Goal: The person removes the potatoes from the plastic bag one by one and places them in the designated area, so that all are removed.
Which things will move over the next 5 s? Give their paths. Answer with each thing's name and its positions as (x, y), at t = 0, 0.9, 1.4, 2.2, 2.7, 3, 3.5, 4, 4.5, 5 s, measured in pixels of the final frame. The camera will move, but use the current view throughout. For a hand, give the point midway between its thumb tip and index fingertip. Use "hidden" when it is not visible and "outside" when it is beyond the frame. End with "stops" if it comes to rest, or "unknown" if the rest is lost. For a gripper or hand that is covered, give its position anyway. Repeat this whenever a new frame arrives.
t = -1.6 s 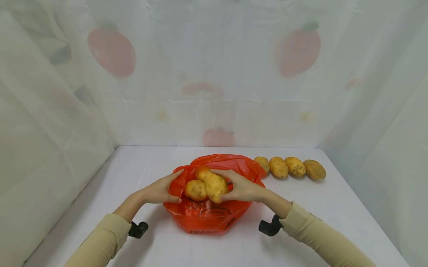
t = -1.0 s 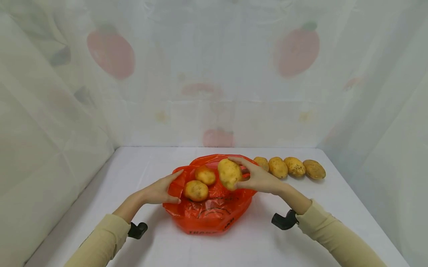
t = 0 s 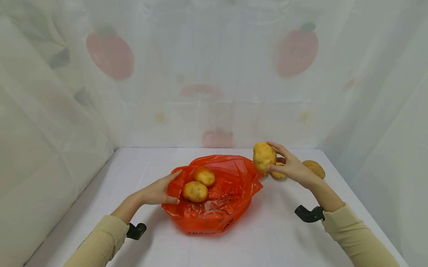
yellow potato: hidden (276, 169) (274, 180) (273, 185) stops

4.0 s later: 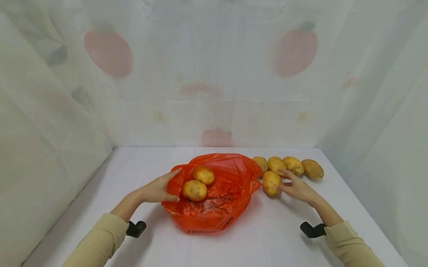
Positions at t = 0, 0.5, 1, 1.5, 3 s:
right hand: (274, 179) (277, 172) (272, 171) (263, 168) (217, 167)

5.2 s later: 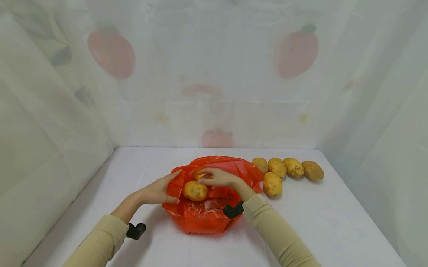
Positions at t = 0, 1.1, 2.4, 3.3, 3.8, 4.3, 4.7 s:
yellow potato: (195, 191) (195, 192) (196, 192) (203, 186) (206, 177) (216, 173) (224, 170)
right hand: (194, 179) (189, 187) (188, 190) (197, 185) (200, 176) (210, 172) (217, 170)

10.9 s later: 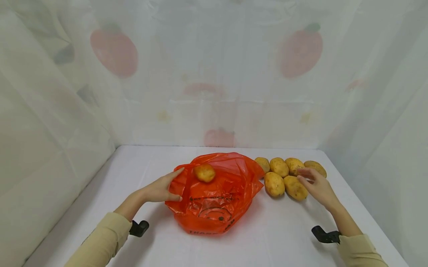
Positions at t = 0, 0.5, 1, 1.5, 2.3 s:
right hand: (295, 175) (284, 170) (269, 167) (248, 163) (227, 151)

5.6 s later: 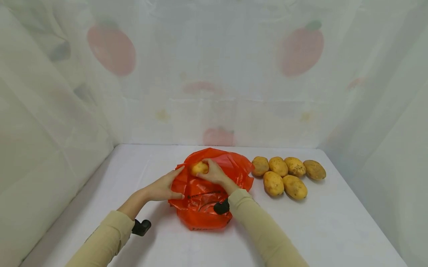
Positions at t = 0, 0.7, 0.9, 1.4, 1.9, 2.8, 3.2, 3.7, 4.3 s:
yellow potato: (200, 169) (200, 169) (200, 169) (201, 171) (203, 173) (204, 164) (209, 160) (221, 159) (241, 158)
right hand: (195, 168) (195, 168) (195, 169) (197, 169) (199, 170) (201, 163) (207, 159) (220, 158) (241, 159)

